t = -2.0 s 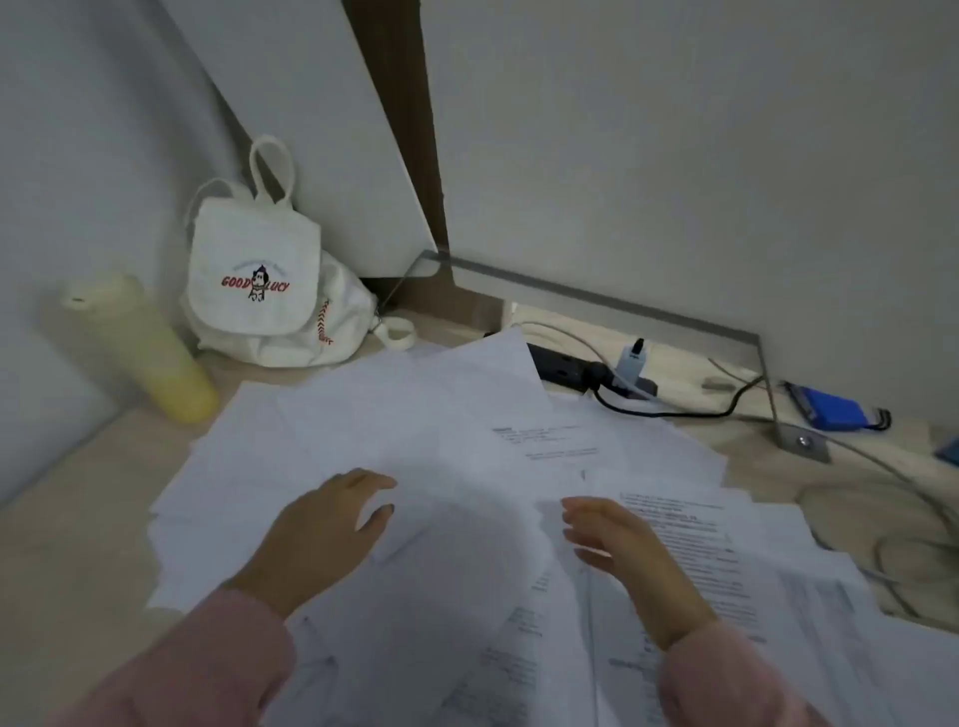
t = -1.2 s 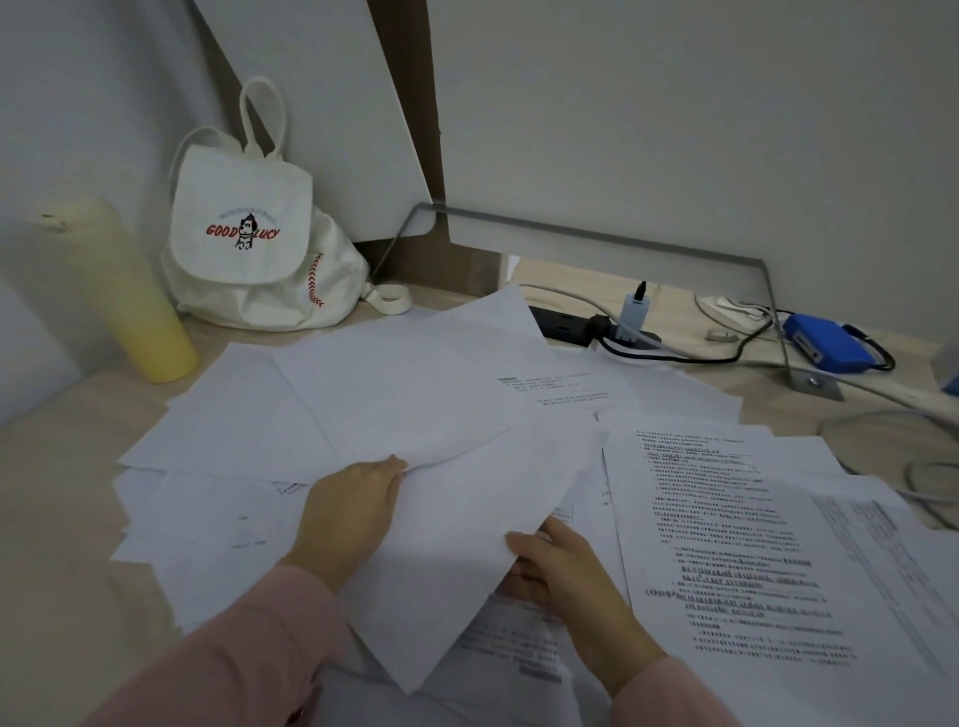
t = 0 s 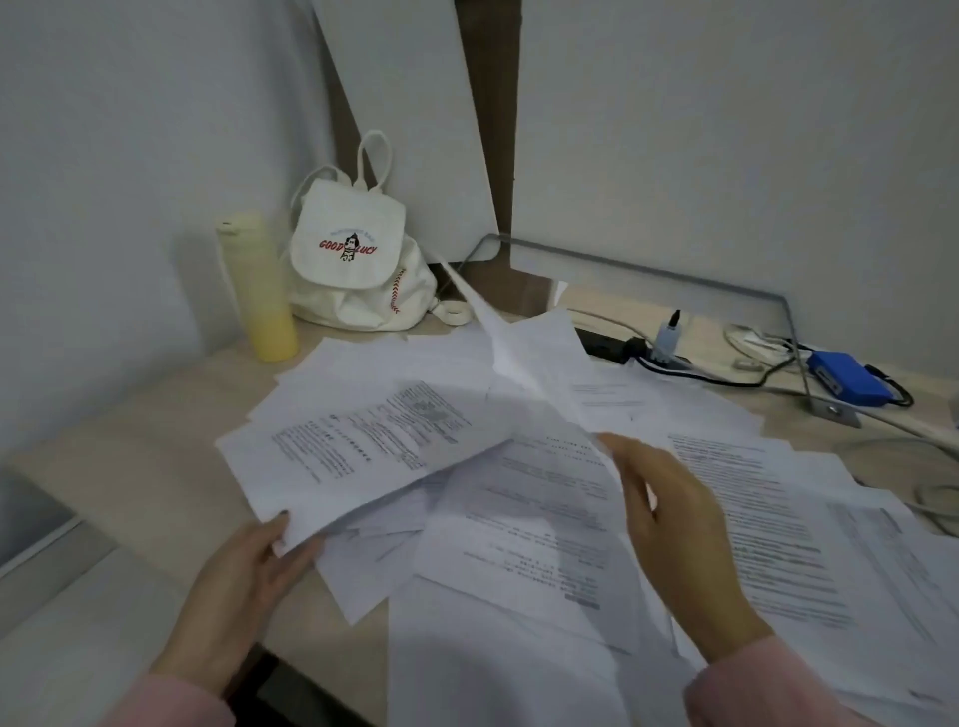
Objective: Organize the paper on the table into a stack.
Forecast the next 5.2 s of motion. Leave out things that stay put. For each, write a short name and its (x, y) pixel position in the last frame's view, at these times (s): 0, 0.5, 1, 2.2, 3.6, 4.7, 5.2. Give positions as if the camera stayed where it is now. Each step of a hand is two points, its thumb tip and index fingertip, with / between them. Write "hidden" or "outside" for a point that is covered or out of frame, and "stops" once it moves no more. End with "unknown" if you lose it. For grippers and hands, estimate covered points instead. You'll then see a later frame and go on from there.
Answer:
printed paper sheet: (367, 447) (318, 477) (298, 491) hidden hidden hidden hidden
printed paper sheet: (539, 382) (467, 503) (419, 526) (432, 548) (361, 537) hidden hidden
paper sheet with boxed text: (532, 532) (532, 532) (532, 532) (532, 532) (465, 534) (475, 529) (462, 530)
densely printed paper sheet with logo: (757, 532) (757, 532) (757, 532) (757, 532) (757, 532) (758, 539) (606, 482)
left hand: (289, 510)/(304, 489) (314, 566)/(326, 567) (323, 588)/(339, 563) (362, 559)/(365, 544) (341, 557)/(363, 539) (384, 540)/(384, 526) (375, 547)/(380, 525)
right hand: (614, 462)/(590, 438) (545, 554)/(524, 548) (518, 534)/(495, 541) (548, 515)/(553, 487) (435, 444)/(422, 439) (658, 557)/(675, 506) (606, 495)/(588, 453)

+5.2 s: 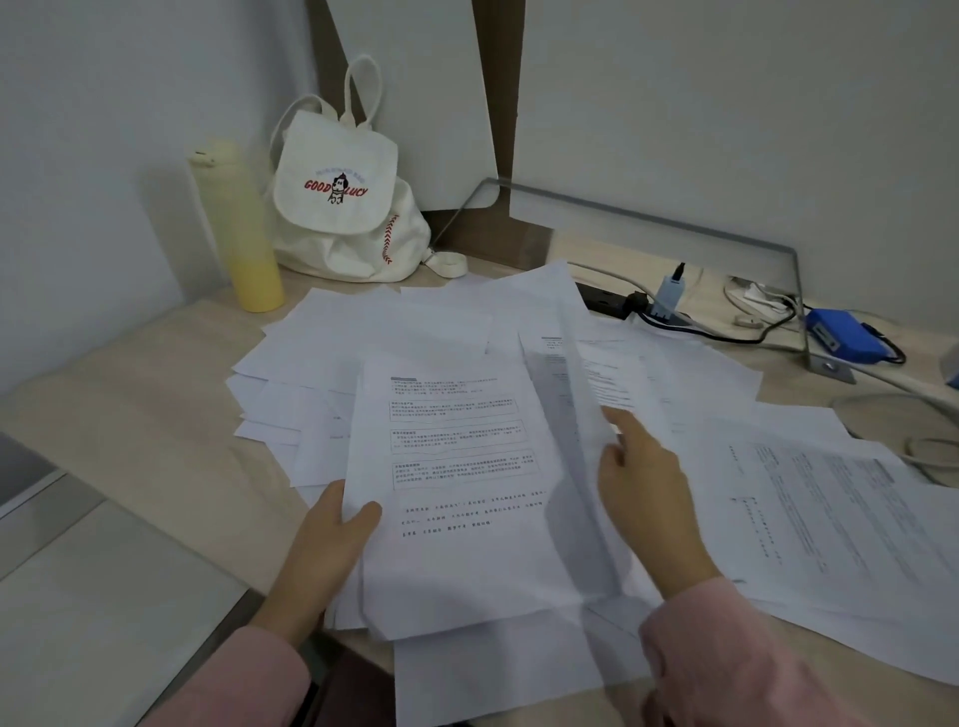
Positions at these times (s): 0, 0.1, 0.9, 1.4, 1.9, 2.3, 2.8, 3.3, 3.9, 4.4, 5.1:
densely printed paper sheet with logo: (607, 435) (552, 442) (441, 465) (443, 471) (602, 390) (629, 411) (631, 371) (611, 359) (661, 327) (642, 311) (615, 329)
left hand: (375, 496)/(379, 476) (369, 496)/(380, 475) (364, 490)/(374, 472) (388, 528)/(391, 493) (540, 436)/(549, 413) (593, 418)/(568, 409) (567, 379)/(566, 348) (519, 345)/(515, 309) (510, 390)/(519, 387) (472, 367)/(500, 359) (511, 338)/(507, 297)
right hand: (614, 443)/(595, 402) (558, 440)/(538, 404) (551, 485)/(564, 457) (534, 488)/(522, 468) (669, 428)/(658, 421) (695, 428)/(687, 428) (706, 411)/(694, 390) (674, 360)/(665, 330) (745, 331)/(753, 304) (676, 345)/(679, 298) (661, 373)/(653, 327)

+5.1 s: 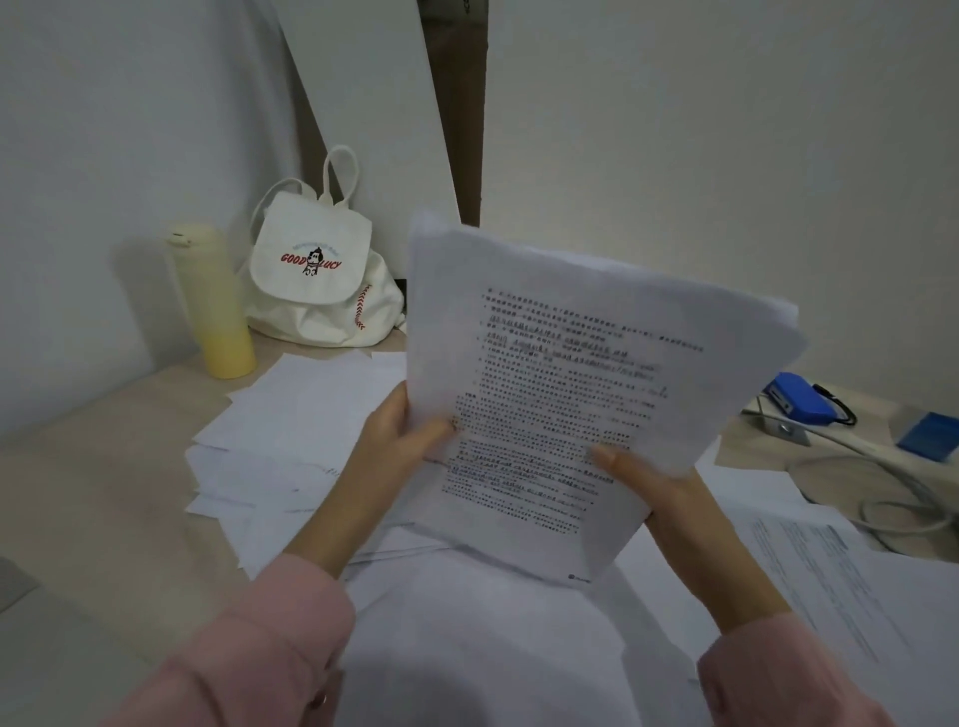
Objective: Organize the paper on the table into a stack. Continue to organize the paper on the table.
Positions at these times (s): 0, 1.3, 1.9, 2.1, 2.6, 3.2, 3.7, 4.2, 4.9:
densely printed paper sheet with logo: (562, 405) (253, 462) (230, 474) stops
printed paper sheet: hidden hidden hidden (524, 551) (551, 578) (591, 560) (636, 503) (496, 483) (409, 528)
paper sheet with boxed text: (809, 577) (809, 577) (809, 577) (809, 577) (809, 577) (774, 584) (764, 573) (744, 515) (627, 449)
left hand: (458, 418)/(454, 378) (203, 515)/(226, 469) (287, 504)/(286, 453) (404, 512)/(413, 456) outside/(597, 594) (521, 618)/(541, 560) (606, 523)/(626, 521) (428, 487)/(432, 462) (328, 525)/(338, 499)
right hand: (595, 455)/(591, 408) (276, 509)/(262, 483) (375, 531)/(369, 517) (510, 579)/(497, 561) (674, 653)/(680, 630) (727, 667)/(739, 607) (774, 719)/(751, 669) (850, 632)/(822, 581) (701, 580)/(667, 524)

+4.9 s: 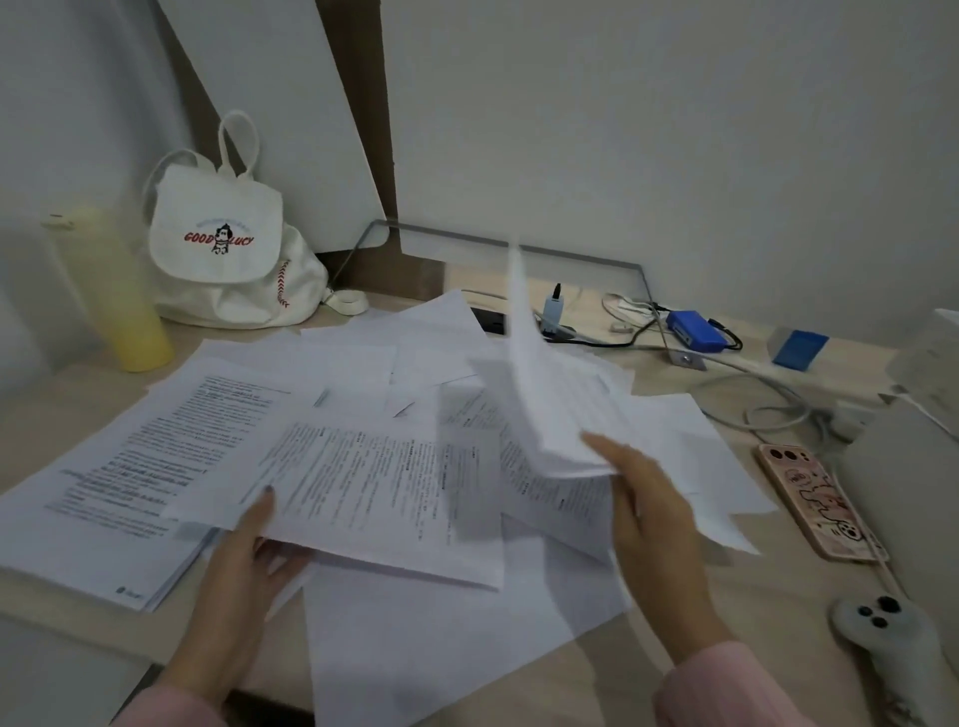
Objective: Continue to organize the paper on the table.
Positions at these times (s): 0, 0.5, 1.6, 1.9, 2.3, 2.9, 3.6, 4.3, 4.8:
printed paper sheet: (360, 483) (338, 559) (277, 526) (296, 537) hidden hidden hidden hidden hidden
paper sheet with boxed text: (554, 390) (512, 476) (437, 534) (439, 571) (467, 573) (441, 535) (339, 485) (369, 514) (352, 554)
printed paper sheet: hidden hidden hidden hidden hidden (561, 373) (447, 543) (476, 540) (441, 523)
left hand: (279, 488)/(285, 466) (328, 655)/(328, 619) (302, 577)/(303, 546) (280, 495)/(276, 484) (363, 591)/(366, 583) (359, 575)/(358, 556) (343, 552)/(346, 542) (337, 552)/(346, 534) (344, 531)/(347, 522)
right hand: (613, 476)/(582, 435) (566, 543)/(524, 526) (569, 543)/(579, 522) (579, 549)/(576, 548) (562, 536)/(558, 537) (628, 381)/(615, 383) (536, 568)/(521, 567) (438, 481)/(431, 505) (557, 517)/(573, 494)

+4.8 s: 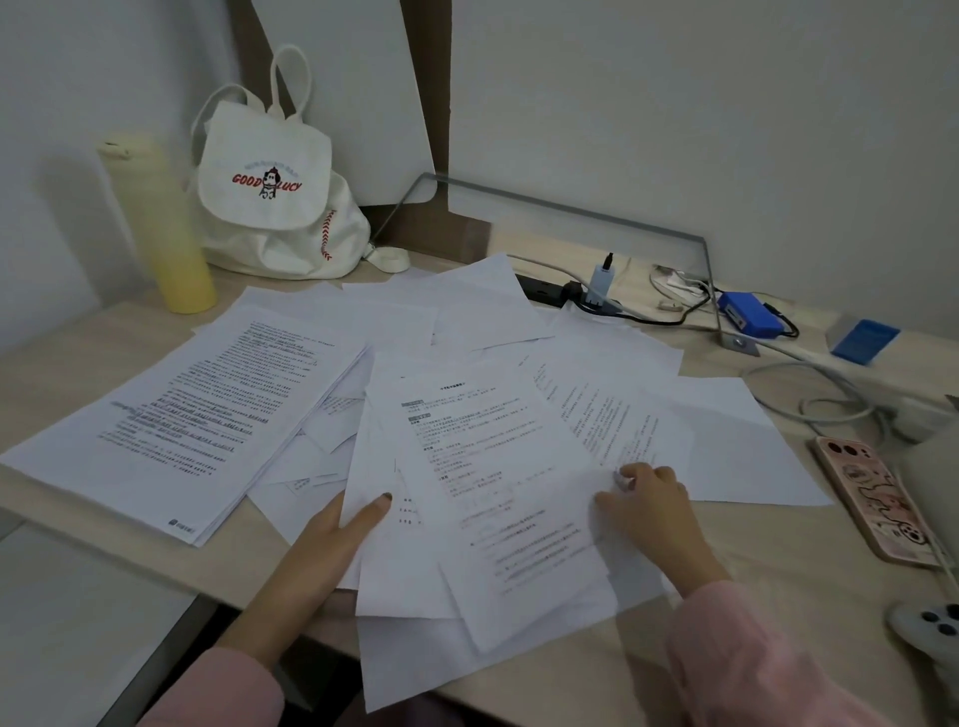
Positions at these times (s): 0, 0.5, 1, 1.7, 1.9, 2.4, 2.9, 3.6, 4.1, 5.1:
printed paper sheet: (487, 487) (467, 478) (469, 478) (436, 565) hidden hidden hidden hidden hidden hidden
printed paper sheet: (607, 420) (622, 442) (721, 348) (513, 465) (498, 485) (491, 477) (495, 476) (500, 480) (502, 507) (445, 574)
paper sheets with boxed text: hidden hidden hidden (616, 421) (616, 421) (616, 421) (616, 400) (708, 330) (647, 276) (519, 466)
left hand: (390, 486)/(392, 478) (400, 513)/(394, 478) (385, 516)/(389, 489) (400, 488)/(418, 494) (451, 513)/(426, 483) (416, 485)/(393, 437) (395, 483)/(388, 434) (389, 484)/(407, 452) (388, 485)/(406, 459) (398, 479)/(411, 481)
right hand: (601, 491)/(617, 470) (668, 485)/(683, 484) (741, 428)/(723, 448) (536, 556)/(519, 573) (487, 586)/(468, 638) (630, 470)/(644, 441) (619, 439)/(628, 414) (763, 367)/(744, 369) (770, 368)/(775, 349) (642, 503)/(639, 509)

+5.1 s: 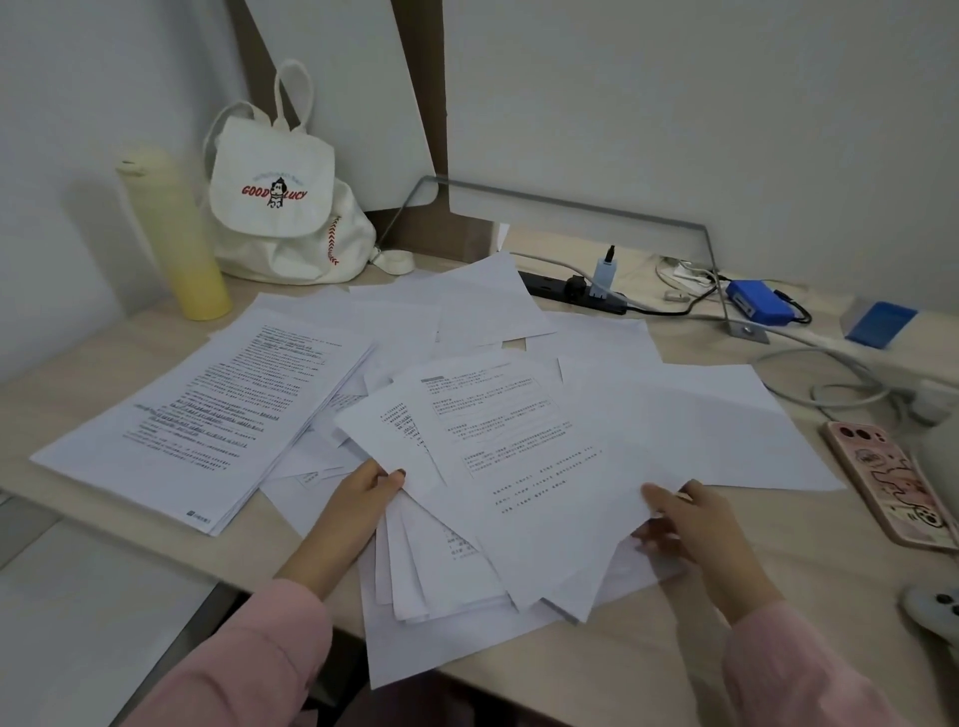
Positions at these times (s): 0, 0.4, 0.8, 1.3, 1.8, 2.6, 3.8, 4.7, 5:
paper sheets with boxed text: (509, 450) (525, 440) (475, 471) (477, 466) (508, 509) (502, 563) (484, 552) (531, 628) (525, 650)
printed paper sheet: (712, 427) (712, 427) (712, 427) (702, 420) (725, 434) (597, 332) (560, 425) (507, 463) (502, 467)
white paper sheet: (602, 342) (602, 342) (602, 342) (602, 342) (602, 342) (602, 342) (602, 342) (619, 381) (687, 368)
left hand: (402, 471)/(415, 473) (365, 453)/(380, 473) (368, 446)/(387, 470) (387, 457)/(399, 468) (401, 455)/(394, 455) (393, 475)/(400, 465) (396, 452)/(404, 462) (417, 476)/(399, 461) (410, 469)/(410, 450)
right hand: (643, 490)/(641, 496) (666, 485)/(653, 481) (646, 468)/(663, 448) (657, 469)/(672, 455) (695, 500)/(696, 493) (688, 379)/(682, 359) (583, 543)/(574, 551) (668, 458)/(698, 458) (781, 401)/(781, 406)

